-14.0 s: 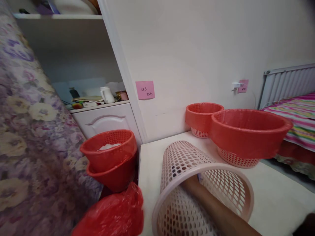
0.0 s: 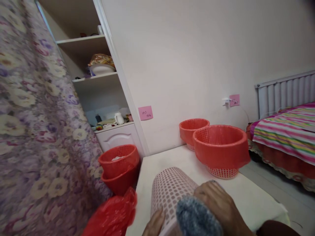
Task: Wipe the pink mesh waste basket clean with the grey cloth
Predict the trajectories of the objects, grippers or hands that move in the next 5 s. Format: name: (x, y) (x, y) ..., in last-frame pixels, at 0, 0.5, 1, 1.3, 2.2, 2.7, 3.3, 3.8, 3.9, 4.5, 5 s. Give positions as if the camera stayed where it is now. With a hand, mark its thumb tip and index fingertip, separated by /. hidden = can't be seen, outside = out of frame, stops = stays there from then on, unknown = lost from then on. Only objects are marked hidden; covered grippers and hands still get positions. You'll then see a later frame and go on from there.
pink mesh waste basket: hidden hidden (170, 214) (166, 217) (157, 219) (170, 225) (172, 225) (178, 229) (177, 230) (169, 229) (171, 234)
grey cloth: (197, 218) (220, 204) (199, 213) (201, 226) outside (231, 214) (210, 198) (212, 194) (201, 196) (228, 216) (189, 198)
right hand: (199, 212)/(193, 207) (213, 208)/(208, 202) (199, 210)/(193, 204) (201, 221)/(194, 212) (189, 231)/(181, 218) (220, 220)/(220, 215) (205, 208)/(204, 203) (206, 202)/(202, 194) (199, 202)/(196, 198) (217, 217)/(215, 205) (195, 200)/(187, 196)

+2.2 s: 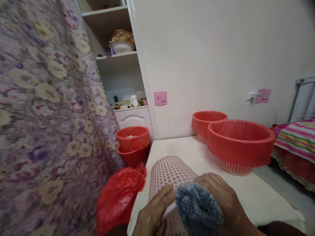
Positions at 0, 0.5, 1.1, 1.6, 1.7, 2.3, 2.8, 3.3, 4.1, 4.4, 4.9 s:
pink mesh waste basket: (170, 189) (181, 196) (183, 197) (189, 201) (189, 201) (180, 199) (184, 203) (186, 198) (184, 197) (190, 201) (180, 198)
grey cloth: (198, 208) (239, 203) (222, 184) (226, 181) (215, 180) (236, 203) (203, 178) (238, 193) (238, 205) (228, 183) (234, 200)
left hand: (165, 214)/(178, 193) (151, 211)/(159, 192) (158, 200)/(165, 183) (158, 197)/(164, 177) (162, 195)/(174, 175) (150, 188)/(155, 173) (167, 187)/(182, 173) (153, 192)/(159, 175) (159, 194)/(169, 181) (162, 190)/(174, 175) (155, 179)/(163, 166)
right hand: (201, 205)/(194, 193) (226, 205)/(225, 201) (216, 191)/(215, 186) (218, 186)/(215, 178) (212, 184)/(209, 180) (225, 201)/(224, 191) (209, 182)/(201, 176) (224, 200)/(222, 187) (229, 207)/(226, 199) (220, 190)/(214, 180) (223, 196)/(219, 185)

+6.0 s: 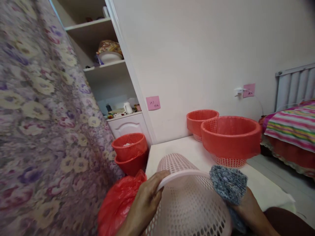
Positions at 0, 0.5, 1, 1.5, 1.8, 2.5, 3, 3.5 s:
pink mesh waste basket: (186, 198) (185, 200) (185, 204) (182, 205) (182, 205) (179, 204) (182, 204) (182, 201)
grey cloth: (228, 186) (220, 178) (222, 176) (229, 189) (233, 190) (228, 197) (205, 182) hidden
left hand: (162, 190)/(173, 175) (159, 189)/(174, 173) (159, 187)/(165, 172) (161, 186)/(171, 174) (158, 187)/(164, 171) (155, 183)/(159, 170) (167, 189)/(181, 176) (157, 188)/(164, 171)
right hand: (218, 193)/(214, 182) (215, 185)/(210, 173) (214, 183)/(210, 172) (218, 197)/(214, 185) (221, 195)/(220, 184) (219, 193)/(217, 186) (209, 184)/(201, 175) unknown

